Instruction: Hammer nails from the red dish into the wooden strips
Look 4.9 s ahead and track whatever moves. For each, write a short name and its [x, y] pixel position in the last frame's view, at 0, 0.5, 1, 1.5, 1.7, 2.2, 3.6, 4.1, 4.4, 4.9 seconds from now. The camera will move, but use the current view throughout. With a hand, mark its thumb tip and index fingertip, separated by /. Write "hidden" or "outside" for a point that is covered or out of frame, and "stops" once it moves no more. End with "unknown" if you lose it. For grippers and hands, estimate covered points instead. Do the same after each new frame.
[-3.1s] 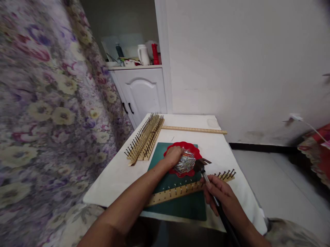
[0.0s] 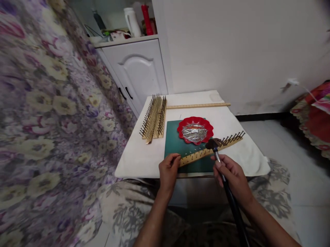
claw hammer with black handle: [223, 176] [224, 179] [216, 182] [208, 180] [204, 179] [206, 175] [221, 170] [216, 178] stops
silver nail: [180, 159] [186, 158] [187, 157] [186, 161] [186, 161] [187, 158] hidden hidden hidden hidden
silver nail: hidden hidden hidden hidden hidden hidden [189, 139] [200, 169] [195, 169] [182, 158]
left hand: [179, 158]/[181, 158] [186, 159]/[188, 161] [187, 160]/[189, 160] [185, 161]/[187, 164] [184, 161]/[186, 164] [184, 160]/[187, 162] [187, 142]/[189, 142] [199, 169]/[200, 170] [189, 166]/[191, 166] [181, 158]/[184, 159]
right hand: [216, 161]/[212, 159] [215, 163]/[212, 161] [206, 166]/[201, 168] [197, 167]/[194, 170] [196, 166]/[194, 170] [200, 164]/[195, 167] [212, 158]/[210, 156] [204, 165]/[204, 161] [204, 166]/[203, 162] [206, 165]/[205, 163]

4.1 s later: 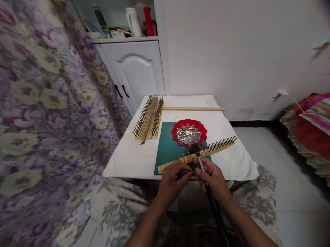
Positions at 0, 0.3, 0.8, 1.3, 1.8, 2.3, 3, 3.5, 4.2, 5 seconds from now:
claw hammer with black handle: [206, 183] [205, 183] [207, 182] [205, 182] [192, 182] [189, 181] [193, 176] [211, 170] [210, 169] [209, 179]
silver nail: [192, 172] [187, 172] [175, 160] [174, 160] [174, 162] [174, 161] [173, 160] hidden hidden hidden
left hand: [190, 172]/[191, 173] [180, 169]/[182, 169] [173, 160]/[176, 162] [174, 159]/[176, 160] [173, 161]/[175, 163] [172, 161]/[173, 167] [172, 161]/[174, 161] [178, 136]/[180, 137] [178, 132]/[181, 134] [198, 184]/[197, 182]
right hand: [195, 168]/[195, 164] [195, 170]/[195, 166] [198, 169]/[197, 166] [196, 171]/[196, 168] [185, 169]/[182, 172] [180, 168]/[178, 171] [187, 165]/[183, 167] [207, 160]/[202, 162] [206, 161]/[202, 162] [200, 173]/[200, 167]

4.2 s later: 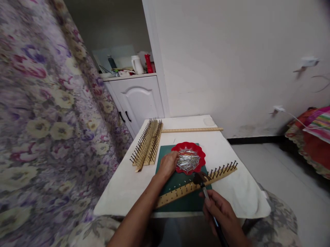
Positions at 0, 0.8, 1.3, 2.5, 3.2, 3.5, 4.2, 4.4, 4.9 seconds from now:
claw hammer with black handle: [210, 207] [209, 223] [211, 228] [189, 234] [206, 221] [213, 209] [213, 206] [214, 208] [214, 209]
silver nail: hidden [197, 225] [169, 200] [172, 199] [169, 199] hidden hidden hidden hidden
left hand: [176, 159]/[179, 160] [197, 229]/[196, 225] [168, 201]/[170, 204] [170, 200]/[173, 205] [167, 202]/[171, 200] [168, 176]/[172, 176] [178, 161]/[179, 162] [179, 162]/[179, 163] [180, 163]/[181, 165]
right hand: [205, 197]/[201, 197] [197, 214]/[198, 205] [200, 213]/[200, 207] [179, 216]/[180, 224] [197, 205]/[193, 204] [207, 198]/[203, 198] [208, 197]/[205, 198] [207, 199]/[204, 199] [208, 201]/[205, 201]

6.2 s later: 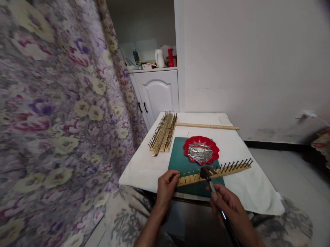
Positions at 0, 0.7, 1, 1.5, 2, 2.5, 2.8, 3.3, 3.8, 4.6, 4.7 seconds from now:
claw hammer with black handle: [217, 202] [204, 198] [193, 195] [191, 195] [219, 190] [228, 186] [229, 185] [226, 189] [220, 195] [214, 201] [214, 201]
silver nail: hidden hidden hidden hidden hidden hidden hidden [194, 150] [205, 188] [180, 182] [179, 180]
left hand: [179, 175]/[180, 176] [179, 176]/[182, 179] [179, 177]/[181, 181] [179, 177]/[180, 182] [179, 163]/[182, 164] [194, 155]/[195, 157] [194, 154]/[196, 155] [194, 153]/[194, 152] [203, 185]/[200, 187] [179, 184]/[180, 185] [178, 181]/[179, 183]
right hand: [211, 191]/[207, 190] [199, 187]/[196, 189] [186, 185]/[185, 188] [185, 186]/[183, 189] [215, 183]/[211, 184] [224, 181]/[221, 184] [226, 181]/[221, 182] [222, 185]/[218, 186] [212, 189]/[210, 185] [205, 195]/[204, 192] [205, 195]/[204, 192]

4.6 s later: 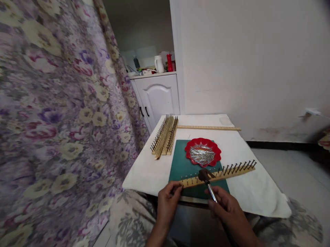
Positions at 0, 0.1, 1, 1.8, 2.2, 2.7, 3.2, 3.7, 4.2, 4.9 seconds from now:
claw hammer with black handle: [216, 203] [216, 203] [201, 203] [200, 200] [222, 193] [226, 190] [227, 190] [224, 193] [219, 199] [217, 198]
silver nail: hidden hidden hidden hidden hidden hidden hidden hidden [204, 200] [175, 183]
left hand: [181, 187]/[182, 188] [181, 184]/[182, 186] [182, 184]/[184, 187] [181, 185]/[184, 186] [187, 163]/[190, 163] [195, 157]/[195, 159] [196, 153]/[197, 154] [212, 198]/[218, 202] [206, 202]/[206, 201] [176, 182]/[178, 185]
right hand: [207, 198]/[207, 195] [207, 198]/[206, 195] [194, 197]/[193, 200] [194, 198]/[194, 200] [217, 187]/[214, 188] [222, 187]/[219, 187] [222, 186]/[219, 185] [217, 189]/[216, 186] [210, 195]/[209, 192] [211, 194]/[208, 189]

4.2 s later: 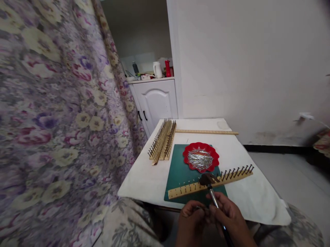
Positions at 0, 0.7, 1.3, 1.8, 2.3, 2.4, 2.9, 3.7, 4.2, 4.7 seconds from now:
claw hammer with black handle: [218, 207] [216, 206] [199, 205] [185, 205] [197, 204] [199, 204] [220, 198] [222, 200] [218, 210] [212, 212]
silver nail: [203, 209] [173, 190] [174, 190] [173, 189] [173, 189] [172, 188] hidden hidden hidden hidden
left hand: [205, 211]/[204, 209] [174, 189]/[176, 192] [174, 188]/[177, 191] [174, 190]/[176, 195] [172, 187]/[174, 186] [172, 186]/[173, 185] [189, 161]/[192, 163] [190, 155]/[191, 157] [167, 188]/[168, 189] [174, 192]/[176, 195]
right hand: [209, 203]/[208, 199] [209, 201]/[207, 196] [192, 203]/[192, 203] [178, 204]/[178, 203] [191, 206]/[190, 203] [194, 205]/[192, 203] [217, 198]/[212, 197] [218, 199]/[212, 197] [211, 205]/[207, 202] [205, 208]/[202, 205]

